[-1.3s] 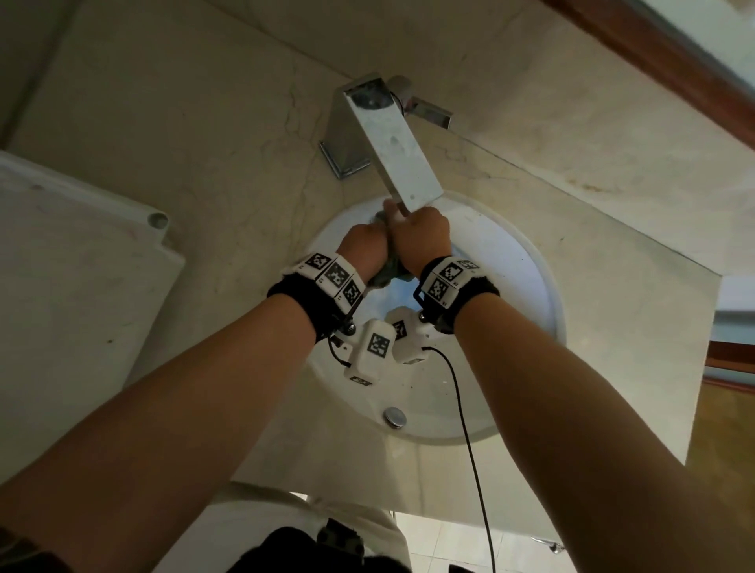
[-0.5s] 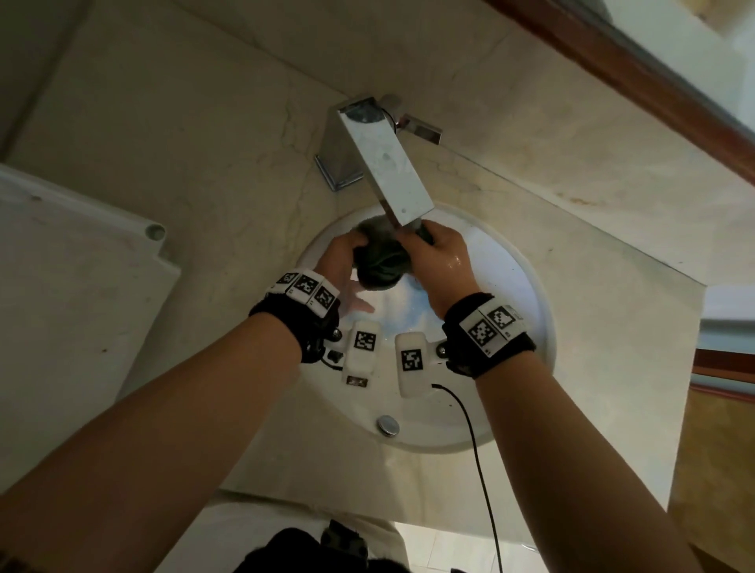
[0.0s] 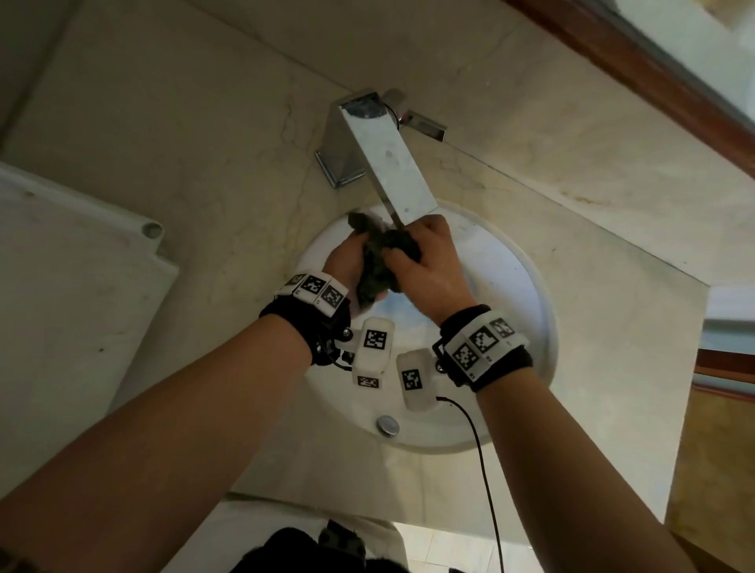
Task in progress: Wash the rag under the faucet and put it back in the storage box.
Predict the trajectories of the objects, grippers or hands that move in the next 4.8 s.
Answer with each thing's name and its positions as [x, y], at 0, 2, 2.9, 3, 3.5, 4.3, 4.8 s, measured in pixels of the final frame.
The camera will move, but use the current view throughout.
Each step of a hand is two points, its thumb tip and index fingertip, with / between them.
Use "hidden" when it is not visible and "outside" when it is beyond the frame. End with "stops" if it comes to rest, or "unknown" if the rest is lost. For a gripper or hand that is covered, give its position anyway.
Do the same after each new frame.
dark green rag: [379, 258] [391, 280] [386, 277] [388, 252] [394, 283] [401, 253] [376, 276]
left hand: [377, 225]/[394, 241] [390, 234]/[402, 251] [381, 213]/[409, 234] [386, 207]/[412, 227] [388, 238]/[388, 248] [369, 244]/[375, 243] [376, 220]/[398, 238]
right hand: [387, 248]/[390, 244] [388, 227]/[387, 234] [378, 238]/[386, 243] [375, 225]/[387, 219] [407, 226]/[398, 245] [412, 228]/[421, 226] [383, 224]/[385, 229]

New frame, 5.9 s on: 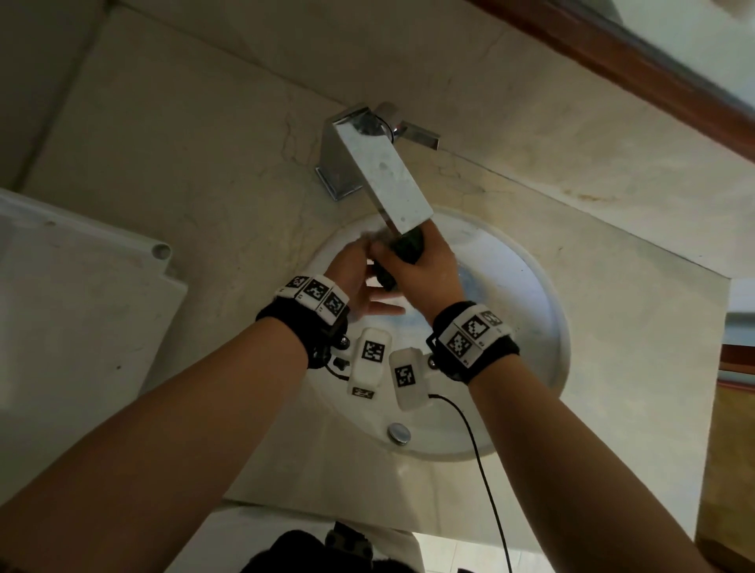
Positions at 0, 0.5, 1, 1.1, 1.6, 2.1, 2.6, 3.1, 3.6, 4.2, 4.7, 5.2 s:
dark green rag: [399, 253] [398, 269] [398, 283] [403, 272] [384, 256] [381, 287] [401, 271] [382, 257] [392, 266] [402, 276] [413, 256] [419, 305]

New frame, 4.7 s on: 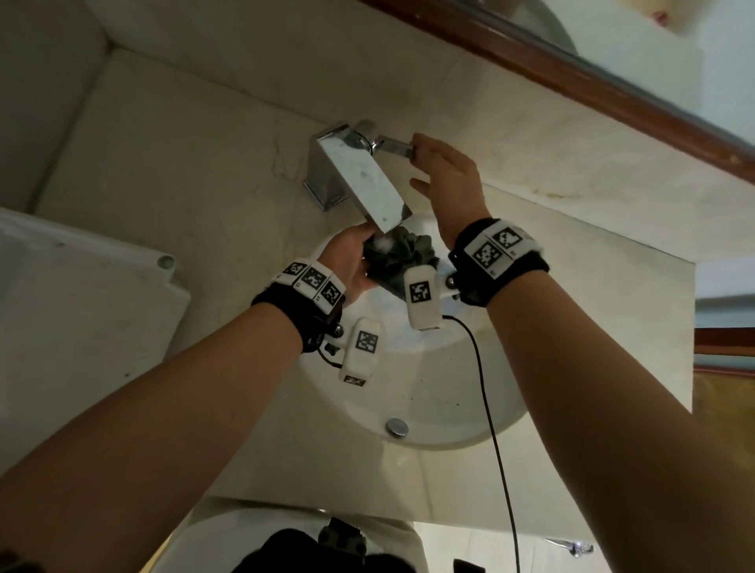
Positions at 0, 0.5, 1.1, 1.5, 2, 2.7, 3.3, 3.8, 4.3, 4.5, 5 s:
dark green rag: [398, 255] [406, 299] [556, 342] [655, 324] outside outside outside outside [615, 375] [558, 394] [521, 304]
left hand: [385, 221]/[395, 233] [411, 274]/[405, 272] [594, 293]/[572, 295] outside unknown
right hand: [420, 155]/[412, 139] [419, 243]/[415, 212] [628, 306]/[610, 307] outside unknown

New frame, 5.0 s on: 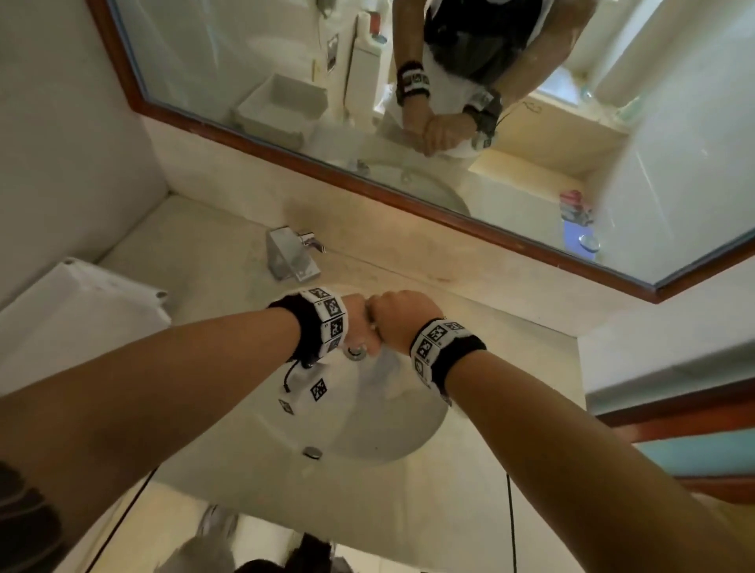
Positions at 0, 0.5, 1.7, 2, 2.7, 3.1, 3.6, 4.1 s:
dark green rag: [370, 312] [372, 344] [358, 343] [367, 330] [315, 308] [262, 307] [207, 303] [152, 324]
left hand: [377, 352]/[370, 346] [363, 351]/[355, 354] [350, 362]/[352, 350] [353, 346]/[365, 320] [289, 275]/[296, 277] [266, 252]/[272, 254] [211, 251]/[221, 239] [168, 275]/[159, 241]
right hand: [376, 321]/[377, 321] [378, 350]/[378, 354] [355, 359]/[370, 338] [366, 348]/[375, 319] [340, 337]/[349, 327] [264, 279]/[273, 264] [293, 302]/[289, 275] [172, 267]/[179, 264]

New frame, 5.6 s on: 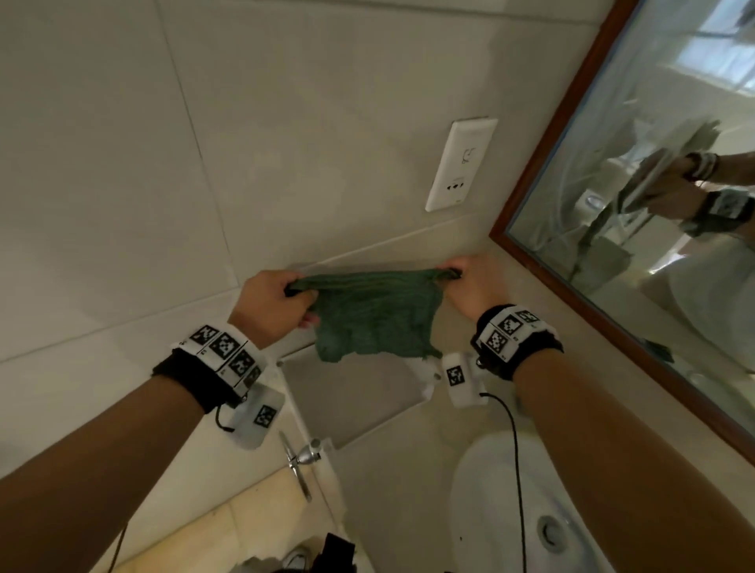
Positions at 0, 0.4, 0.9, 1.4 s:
dark green rag: [375, 312] [356, 365] [364, 391] [360, 385]
left hand: [311, 292]/[317, 294] [301, 376]/[303, 384] [317, 385]/[316, 363] [343, 426]/[346, 410]
right hand: [440, 279]/[430, 275] [439, 343]/[430, 349] [412, 359]/[411, 328] [384, 408]/[383, 382]

